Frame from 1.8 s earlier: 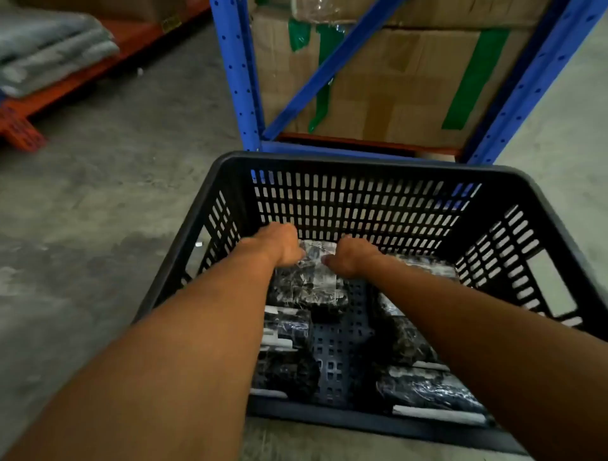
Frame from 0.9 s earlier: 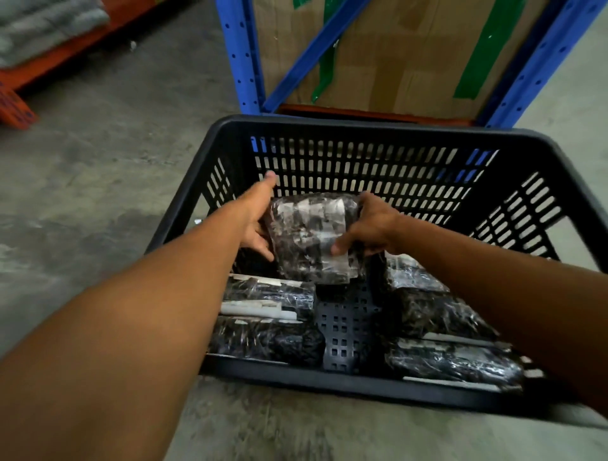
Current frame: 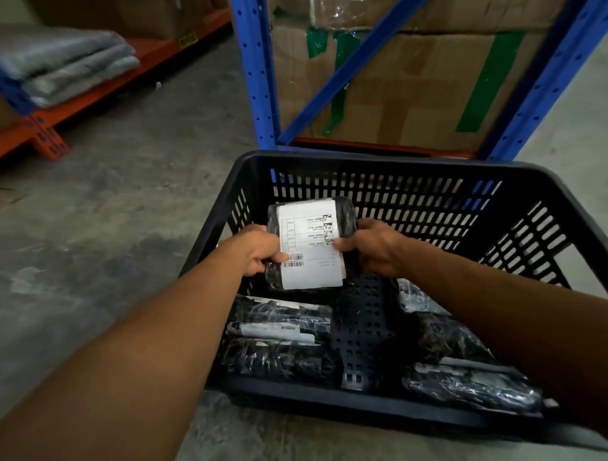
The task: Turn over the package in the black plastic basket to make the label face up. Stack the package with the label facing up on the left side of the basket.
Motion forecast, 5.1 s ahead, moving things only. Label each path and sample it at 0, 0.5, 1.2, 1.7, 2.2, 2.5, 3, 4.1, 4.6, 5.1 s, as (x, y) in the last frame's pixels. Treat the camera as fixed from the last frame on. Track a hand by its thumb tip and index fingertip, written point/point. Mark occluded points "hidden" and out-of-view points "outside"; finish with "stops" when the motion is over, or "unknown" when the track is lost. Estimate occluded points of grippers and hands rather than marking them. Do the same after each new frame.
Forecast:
black wrapped package with white label: (312, 243) (309, 271) (316, 267) (328, 247) (305, 267) (305, 272) (315, 271) (334, 293) stops
black wrapped package with white label: (280, 320) (280, 320) (280, 320) (280, 320) (280, 320) (280, 320) (280, 320) (287, 316) (368, 206) (372, 195)
left hand: (281, 263)/(288, 242) (283, 281)/(281, 269) (317, 266)/(325, 202) (312, 260)/(306, 244) (294, 280)/(280, 266) (286, 293)/(278, 277) (296, 285)/(280, 262) (248, 311)/(264, 295) (335, 169)/(334, 165) (345, 178)/(343, 174)
right hand: (335, 247)/(336, 231) (329, 281)/(333, 276) (330, 265)/(331, 241) (350, 262)/(366, 254) (319, 285)/(325, 285) (318, 291)/(326, 290) (328, 288)/(337, 289) (339, 337)/(321, 314) (411, 180)/(390, 184) (401, 178)/(384, 185)

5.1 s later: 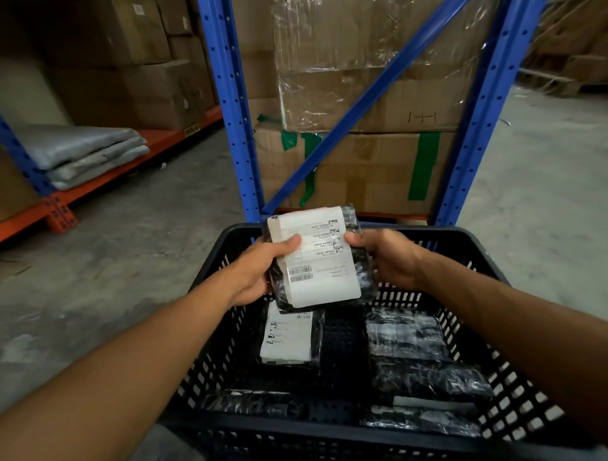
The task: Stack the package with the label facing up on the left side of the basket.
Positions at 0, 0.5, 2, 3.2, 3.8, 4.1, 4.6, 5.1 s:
black wrapped package with white label: (317, 258) (326, 269) (277, 315) (292, 339) stops
black wrapped package with white label: (429, 382) (429, 382) (429, 382) (429, 382) (361, 295) (350, 296) (319, 283) (281, 296)
left hand: (303, 244)/(304, 241) (311, 268)/(309, 244) (272, 326)/(264, 315) (392, 395)/(393, 348) (333, 236)/(335, 259) (315, 237)/(337, 260) (298, 256)/(291, 269) (269, 294)/(251, 271)
right hand: (346, 243)/(338, 248) (329, 219)/(343, 196) (290, 327)/(309, 325) (486, 387)/(443, 373) (392, 278)/(384, 275) (375, 280)/(373, 275) (338, 304)/(343, 280) (291, 312)/(296, 306)

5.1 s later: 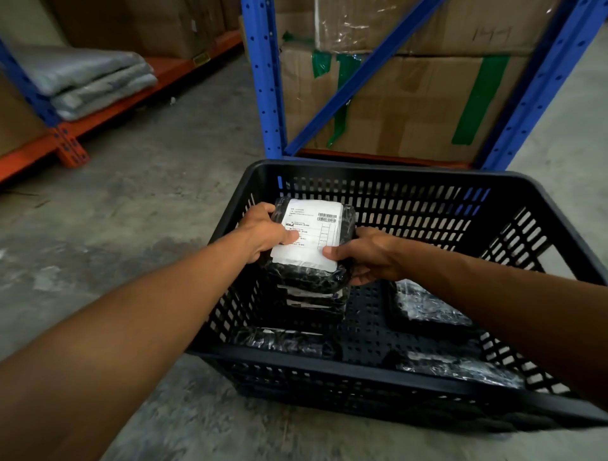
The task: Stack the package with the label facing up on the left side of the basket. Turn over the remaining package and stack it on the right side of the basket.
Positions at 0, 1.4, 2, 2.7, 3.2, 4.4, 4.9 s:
black wrapped package with white label: (429, 306) (420, 290) (439, 233) (442, 197) (438, 240) (433, 282) (430, 285)
left hand: (299, 238)/(279, 213) (397, 305)/(378, 291) (390, 227)/(387, 221) (393, 175)/(387, 172) (404, 187)/(408, 200) (401, 298)/(394, 286) (398, 303)/(388, 296)
right hand: (324, 257)/(328, 252) (415, 287)/(434, 283) (444, 254)/(449, 233) (465, 217)/(493, 169) (449, 219)/(431, 222) (427, 290)/(434, 283) (422, 293)/(429, 290)

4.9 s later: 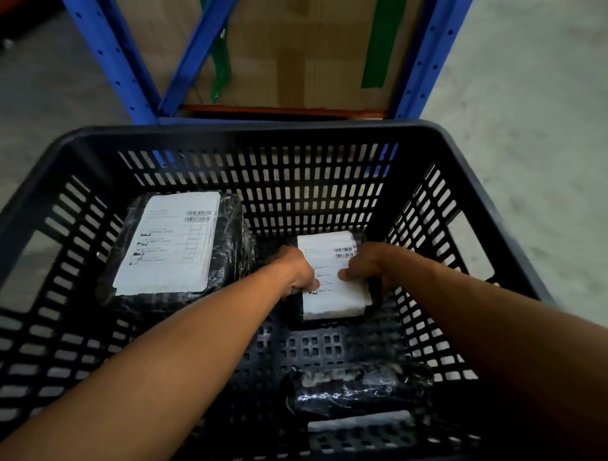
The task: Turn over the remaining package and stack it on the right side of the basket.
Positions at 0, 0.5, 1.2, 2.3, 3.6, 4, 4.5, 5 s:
black wrapped package with white label: (333, 276) (333, 282) (338, 350) stops
black wrapped package with white label: (356, 394) (356, 394) (353, 383) (318, 215) (331, 262) (336, 309) stops
black wrapped package with white label: (149, 394) (149, 394) (149, 394) (149, 394) (149, 394) (149, 394) (155, 377) (202, 342)
left hand: (313, 290)/(304, 281) (311, 290)/(303, 280) (321, 356)/(309, 369) (292, 173)/(283, 198) (308, 278)/(284, 216) (281, 219)/(276, 231) (82, 400)/(94, 389) (122, 295)/(137, 278)

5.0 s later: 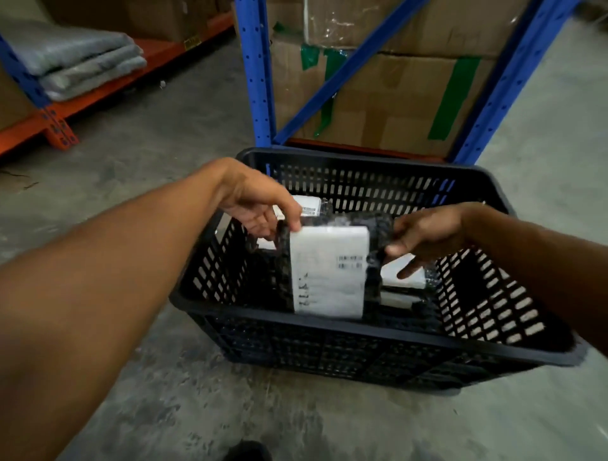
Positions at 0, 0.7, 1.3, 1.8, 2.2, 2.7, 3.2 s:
black wrapped package with white label: (330, 269) (392, 220) (400, 231) (404, 239) (400, 237) (401, 240) (402, 241)
left hand: (294, 236)/(294, 232) (385, 200)/(349, 195) (390, 229)/(370, 226) (389, 243)/(373, 235) (384, 242)/(369, 229) (374, 213)/(359, 229) (366, 215)/(366, 252)
right hand: (388, 262)/(366, 256) (404, 225)/(394, 223) (406, 227)/(411, 232) (404, 238)/(420, 237) (399, 236)/(418, 236) (424, 210)/(415, 239) (434, 217)/(406, 242)

